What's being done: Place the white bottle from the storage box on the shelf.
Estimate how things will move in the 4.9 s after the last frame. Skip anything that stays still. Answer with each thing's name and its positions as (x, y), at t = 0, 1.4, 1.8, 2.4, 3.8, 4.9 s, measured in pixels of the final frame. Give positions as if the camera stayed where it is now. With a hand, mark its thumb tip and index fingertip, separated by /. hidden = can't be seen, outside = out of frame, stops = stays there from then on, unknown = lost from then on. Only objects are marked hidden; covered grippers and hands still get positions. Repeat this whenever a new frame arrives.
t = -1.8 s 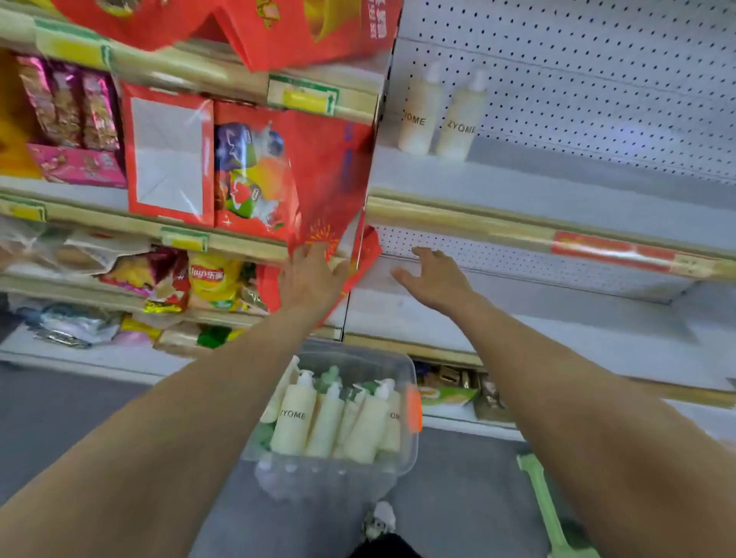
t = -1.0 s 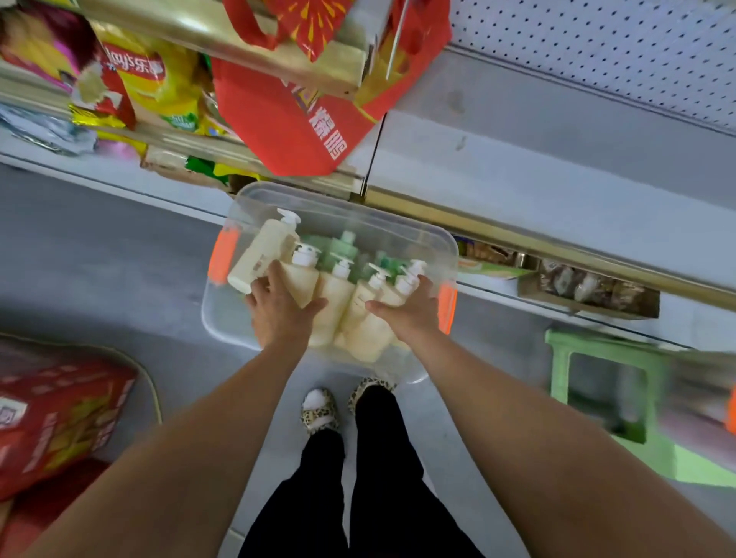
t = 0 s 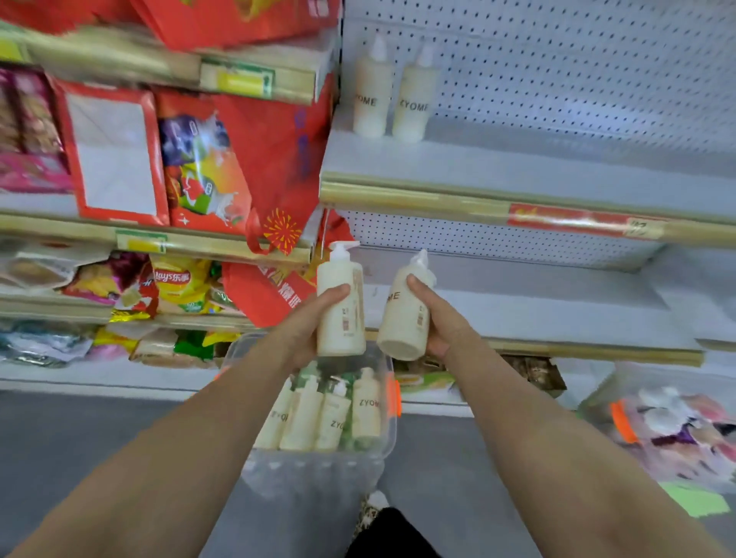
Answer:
white pump bottle: (340, 305) (373, 144) (401, 118) (451, 119) (427, 108) (421, 116)
white pump bottle: (406, 312) (381, 106) (387, 74) (384, 103) (374, 106) (371, 112)
left hand: (352, 290)/(350, 295) (392, 151)/(357, 145) (414, 133)/(393, 115) (416, 64)/(360, 57) (393, 88)/(371, 61) (399, 35)/outside
right hand: (403, 283)/(395, 293) (365, 107)/(383, 85) (422, 56)/(409, 82) (439, 113)/(453, 93) (421, 107)/(435, 79) (447, 38)/outside

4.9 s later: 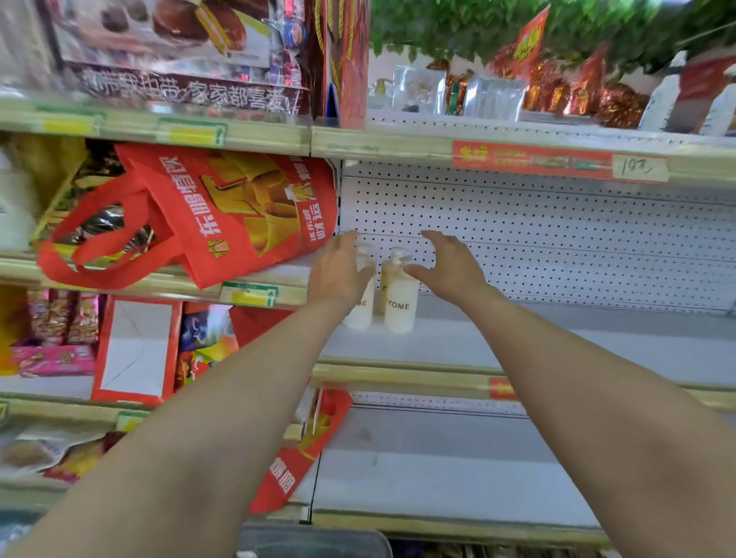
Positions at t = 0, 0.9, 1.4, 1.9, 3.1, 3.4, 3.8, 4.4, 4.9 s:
white pump bottle: hidden outside outside outside outside (337, 540) (405, 422) (409, 327) (401, 325)
white pump bottle: hidden outside outside outside outside (387, 538) (462, 402) (468, 312) (438, 291)
left hand: (369, 266)/(354, 235) (261, 453)/(240, 450) outside outside outside (337, 526)/(345, 528) (412, 421)/(416, 418) (428, 326)/(417, 319) (421, 320)/(411, 311)
right hand: (405, 266)/(425, 233) (330, 456)/(356, 431) outside outside outside (381, 496)/(385, 495) (461, 360)/(460, 368) (459, 290)/(470, 283) (431, 273)/(438, 268)

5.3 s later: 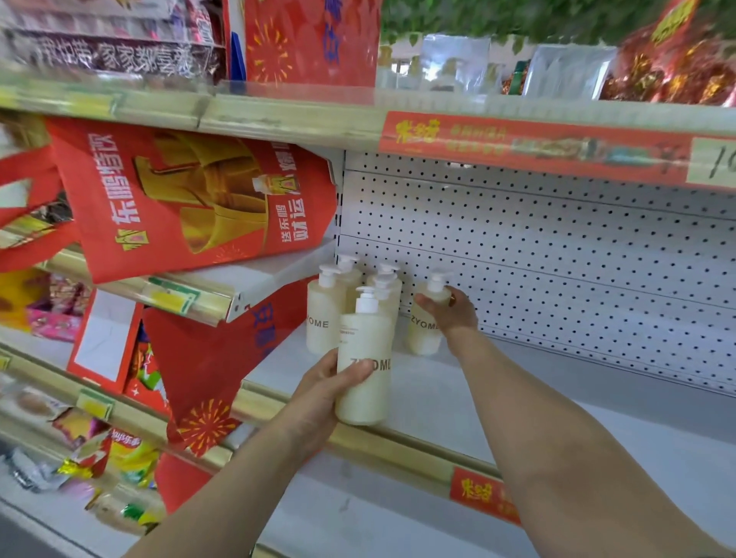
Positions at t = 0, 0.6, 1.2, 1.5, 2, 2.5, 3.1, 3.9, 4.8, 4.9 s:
white pump bottle: (386, 301) (386, 301) (379, 329) (376, 331) (376, 332) (387, 323) stops
white pump bottle: (365, 365) (427, 319) (423, 343) (421, 341) (422, 340) (428, 334) stops
white pump bottle: (428, 319) (429, 306) (430, 293) stops
left hand: (372, 369)/(374, 352) (428, 310)/(409, 293) (396, 312)/(373, 284) (394, 313)/(368, 287) (396, 315)/(366, 289) (367, 309)/(343, 283) (213, 382)/(206, 337) outside outside outside
right hand: (417, 293)/(438, 292) (417, 291)/(430, 278) (409, 333)/(431, 307) (406, 329)/(431, 302) (408, 332)/(431, 303) (400, 318)/(444, 286) (249, 399)/(306, 350) outside outside outside

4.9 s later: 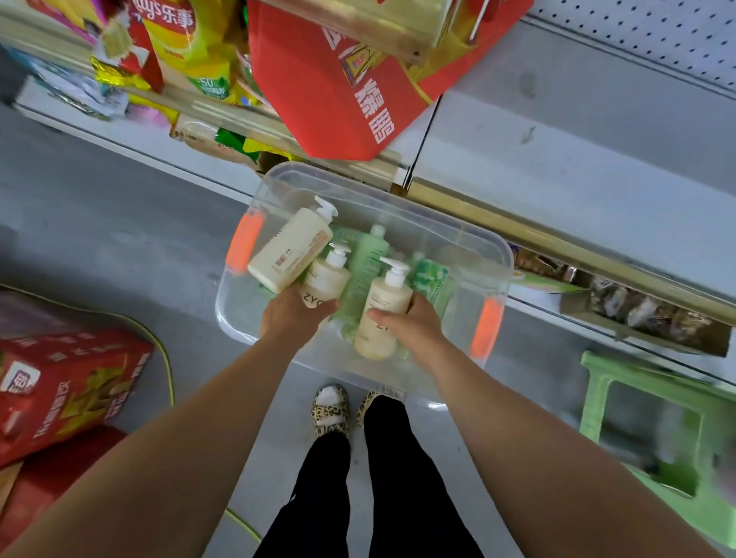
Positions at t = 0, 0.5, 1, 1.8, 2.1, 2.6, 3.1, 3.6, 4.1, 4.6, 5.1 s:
white pump bottle: (383, 316) (421, 316) (512, 318) hidden hidden hidden hidden hidden hidden hidden hidden
white pump bottle: (321, 288) (332, 301) (389, 318) hidden hidden hidden hidden hidden hidden hidden hidden
left hand: (339, 300)/(309, 293) (362, 299)/(334, 296) (439, 307)/(412, 282) unknown
right hand: (364, 313)/(391, 300) (412, 306)/(425, 295) (523, 292)/(514, 280) unknown

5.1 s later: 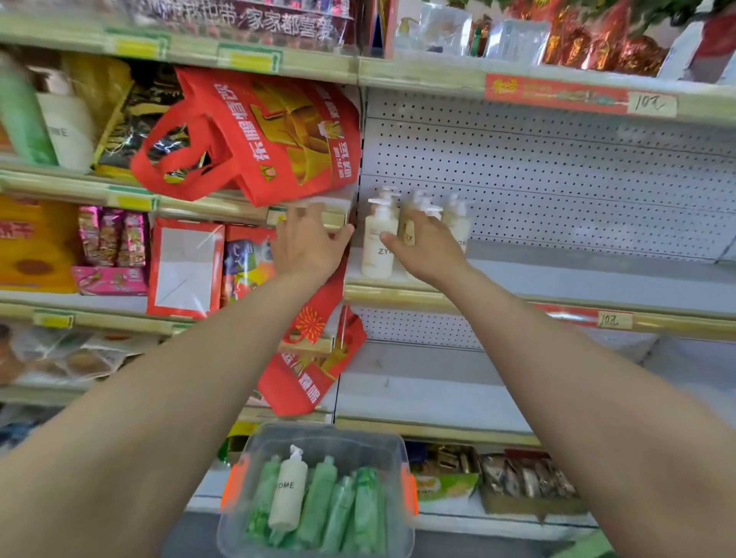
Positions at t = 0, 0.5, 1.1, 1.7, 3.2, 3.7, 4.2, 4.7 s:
white pump bottle: (289, 492) (289, 492) (289, 492) (290, 482) (443, 298) (479, 250) stops
green bottle: (316, 503) (316, 503) (316, 503) (311, 508) (503, 312) (548, 245) (529, 238) (507, 237)
left hand: (349, 223)/(323, 208) (307, 350)/(289, 344) (295, 486)/(272, 483) (304, 496)/(275, 482) (458, 308)/(434, 287) (504, 258)/(466, 241) (490, 268)/(458, 243) (492, 232)/(467, 222)
right hand: (383, 232)/(406, 210) (342, 354)/(357, 342) (324, 473)/(338, 477) (305, 489)/(320, 482) (500, 276)/(490, 294) (553, 216)/(538, 225) (531, 218)/(522, 220) (508, 222)/(507, 215)

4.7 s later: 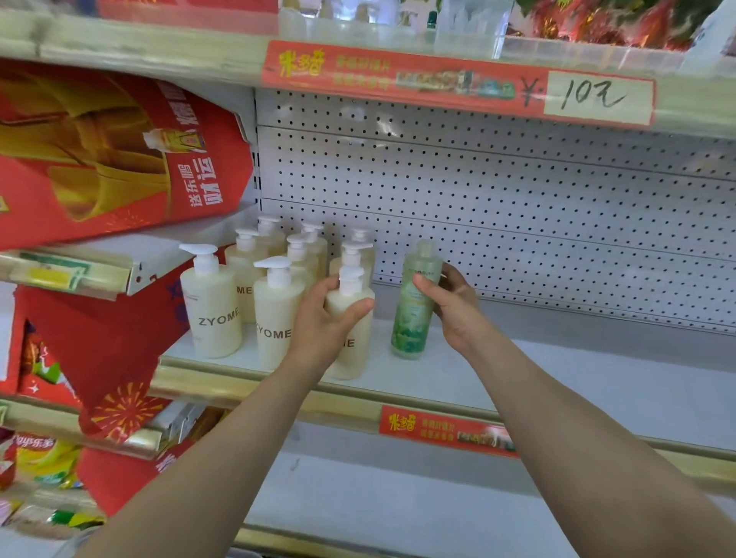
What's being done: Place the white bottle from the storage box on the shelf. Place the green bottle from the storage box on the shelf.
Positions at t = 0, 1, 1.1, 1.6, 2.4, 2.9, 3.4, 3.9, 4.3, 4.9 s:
green bottle: (416, 301) (398, 277) (398, 276) (397, 275) (347, 279) (347, 279) hidden hidden hidden hidden
left hand: (369, 301)/(344, 280) (371, 302)/(345, 284) (371, 301)/(345, 284) (368, 304)/(345, 286) (222, 238)/(199, 184) (51, 344)/(44, 301) outside/(50, 537) outside outside outside
right hand: (412, 280)/(423, 267) (393, 263)/(402, 247) (392, 262)/(401, 247) (392, 261)/(401, 249) (309, 248)/(336, 191) (136, 372)/(189, 312) outside/(183, 545) outside outside outside

